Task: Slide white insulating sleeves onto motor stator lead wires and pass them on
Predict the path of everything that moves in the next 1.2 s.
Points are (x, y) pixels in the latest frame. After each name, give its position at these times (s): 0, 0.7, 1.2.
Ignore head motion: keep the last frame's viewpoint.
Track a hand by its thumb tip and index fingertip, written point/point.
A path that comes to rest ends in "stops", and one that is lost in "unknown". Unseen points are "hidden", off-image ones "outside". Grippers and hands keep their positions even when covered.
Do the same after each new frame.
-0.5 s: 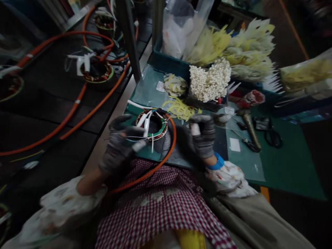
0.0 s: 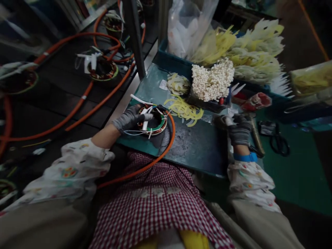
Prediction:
motor stator with orange cable: (153, 122) (154, 136) (154, 136)
small white glue bottle: (197, 133) (162, 154) (160, 154)
left hand: (157, 117)/(155, 110) (149, 139)/(150, 123) (150, 146)/(148, 129)

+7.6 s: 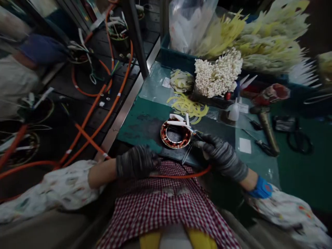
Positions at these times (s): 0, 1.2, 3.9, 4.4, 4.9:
motor stator with orange cable: (176, 134) (172, 131) (175, 131) (171, 132) (168, 129)
curved yellow insulation strip: hidden hidden (201, 126) (196, 132) hidden
white lacing cord: hidden hidden hidden (225, 170) (162, 164)
left hand: (160, 162)/(158, 156) (191, 127)/(191, 115) (182, 131)/(189, 131) (182, 129)/(184, 126) (173, 120)/(172, 114)
right hand: (197, 146)/(193, 140) (203, 138)/(197, 134) unknown

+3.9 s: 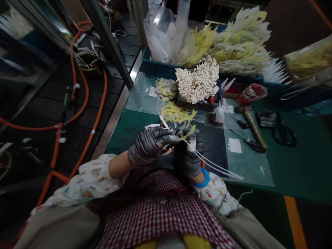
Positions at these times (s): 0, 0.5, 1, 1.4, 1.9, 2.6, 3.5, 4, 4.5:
motor stator with orange cable: (163, 141) (160, 142) (157, 139) (158, 144) (157, 150) (156, 150) (165, 150) (177, 146) (173, 144)
curved yellow insulation strip: (188, 133) (184, 140) hidden hidden hidden hidden hidden hidden hidden
white lacing cord: hidden (216, 177) (153, 179) (156, 175) (151, 189) (150, 187) (152, 190) (158, 195) (158, 196)
left hand: (170, 141)/(177, 140) (171, 139)/(173, 135) (160, 130)/(160, 123) (160, 143)/(156, 132) (150, 150)/(148, 138) (149, 163)/(142, 140) (170, 163)/(159, 136) (170, 158)/(172, 133) (172, 156)/(169, 133)

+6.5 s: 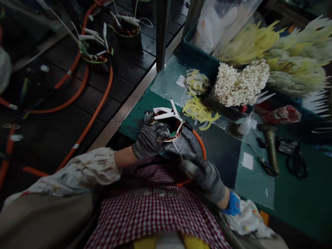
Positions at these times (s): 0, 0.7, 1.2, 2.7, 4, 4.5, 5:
white lacing cord: (176, 147) (175, 142) (168, 146) (179, 129) hidden hidden (168, 146)
right hand: (176, 159)/(173, 150) (173, 132)/(170, 131) (174, 141)/(171, 141) (180, 107)/(176, 98) (219, 95)/(217, 92) unknown

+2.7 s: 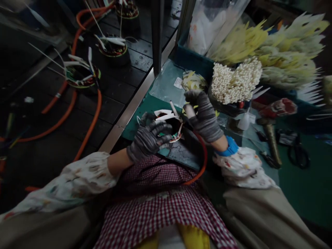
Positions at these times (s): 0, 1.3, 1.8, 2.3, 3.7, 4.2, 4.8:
motor stator with orange cable: hidden (166, 126) (169, 126) (168, 126) (167, 125) (159, 127) (162, 122)
small white glue bottle: (244, 121) (244, 121) (244, 121) (244, 121) (244, 121) (246, 120) (194, 146)
white lacing cord: (181, 129) hidden hidden (171, 147) hidden hidden hidden
right hand: (179, 108)/(174, 100) (216, 94)/(214, 91) unknown

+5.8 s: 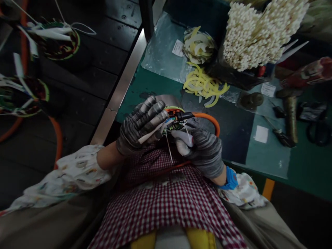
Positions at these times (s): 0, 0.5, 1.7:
motor stator with orange cable: (170, 116) (187, 115) (178, 111)
small white glue bottle: (184, 138) (203, 128) (260, 94)
left hand: (160, 134)/(171, 115) (195, 109)/(199, 99) (181, 115)/(191, 93)
right hand: (176, 138)/(174, 131) (192, 127)/(193, 125) (261, 100)/(285, 82)

